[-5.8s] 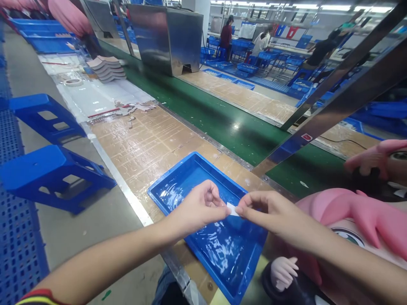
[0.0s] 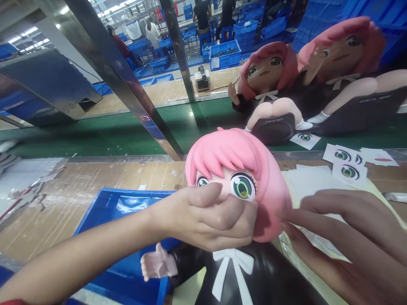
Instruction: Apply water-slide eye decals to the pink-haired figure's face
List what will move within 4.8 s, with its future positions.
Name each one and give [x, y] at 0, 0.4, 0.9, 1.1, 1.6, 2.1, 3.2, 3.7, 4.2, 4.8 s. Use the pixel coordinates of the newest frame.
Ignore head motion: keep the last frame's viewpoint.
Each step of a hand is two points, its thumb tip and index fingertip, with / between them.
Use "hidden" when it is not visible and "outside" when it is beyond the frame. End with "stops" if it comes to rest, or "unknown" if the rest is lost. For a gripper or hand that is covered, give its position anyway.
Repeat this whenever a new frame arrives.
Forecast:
right hand: [301, 223]/[290, 219] [271, 214]/[264, 214] [272, 225]/[265, 219] [269, 232]/[266, 227] [274, 229]/[269, 230] [277, 234]/[272, 229] [280, 230]/[274, 229] [278, 232]/[275, 229] [279, 234]/[274, 230] [275, 231]/[268, 226]

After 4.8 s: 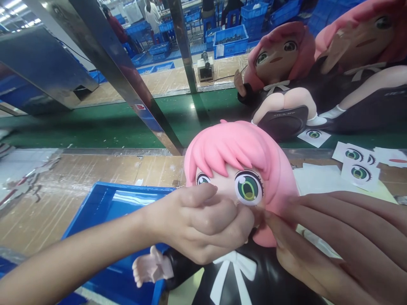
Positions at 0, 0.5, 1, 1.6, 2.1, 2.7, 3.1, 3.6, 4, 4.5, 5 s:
left hand: [235, 227]/[241, 224] [235, 227]/[241, 221] [251, 213]/[248, 205] [252, 212]/[245, 210] [252, 214]/[244, 217] [257, 226]/[259, 212] [240, 220]/[235, 223] outside unknown
right hand: [283, 239]/[275, 233] [288, 243]/[270, 233] [286, 222]/[281, 221] [287, 224]/[281, 226] [296, 230]/[288, 230] [294, 230]/[288, 231] [303, 231]/[298, 236] unknown

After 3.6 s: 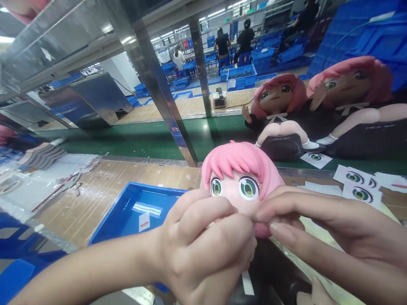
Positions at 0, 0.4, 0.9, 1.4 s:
tiny translucent decal film: hidden hidden [218, 220] [178, 217]
left hand: [242, 243]/[243, 243] [241, 258]/[246, 264] [222, 239]/[215, 235] [175, 231]/[170, 222]

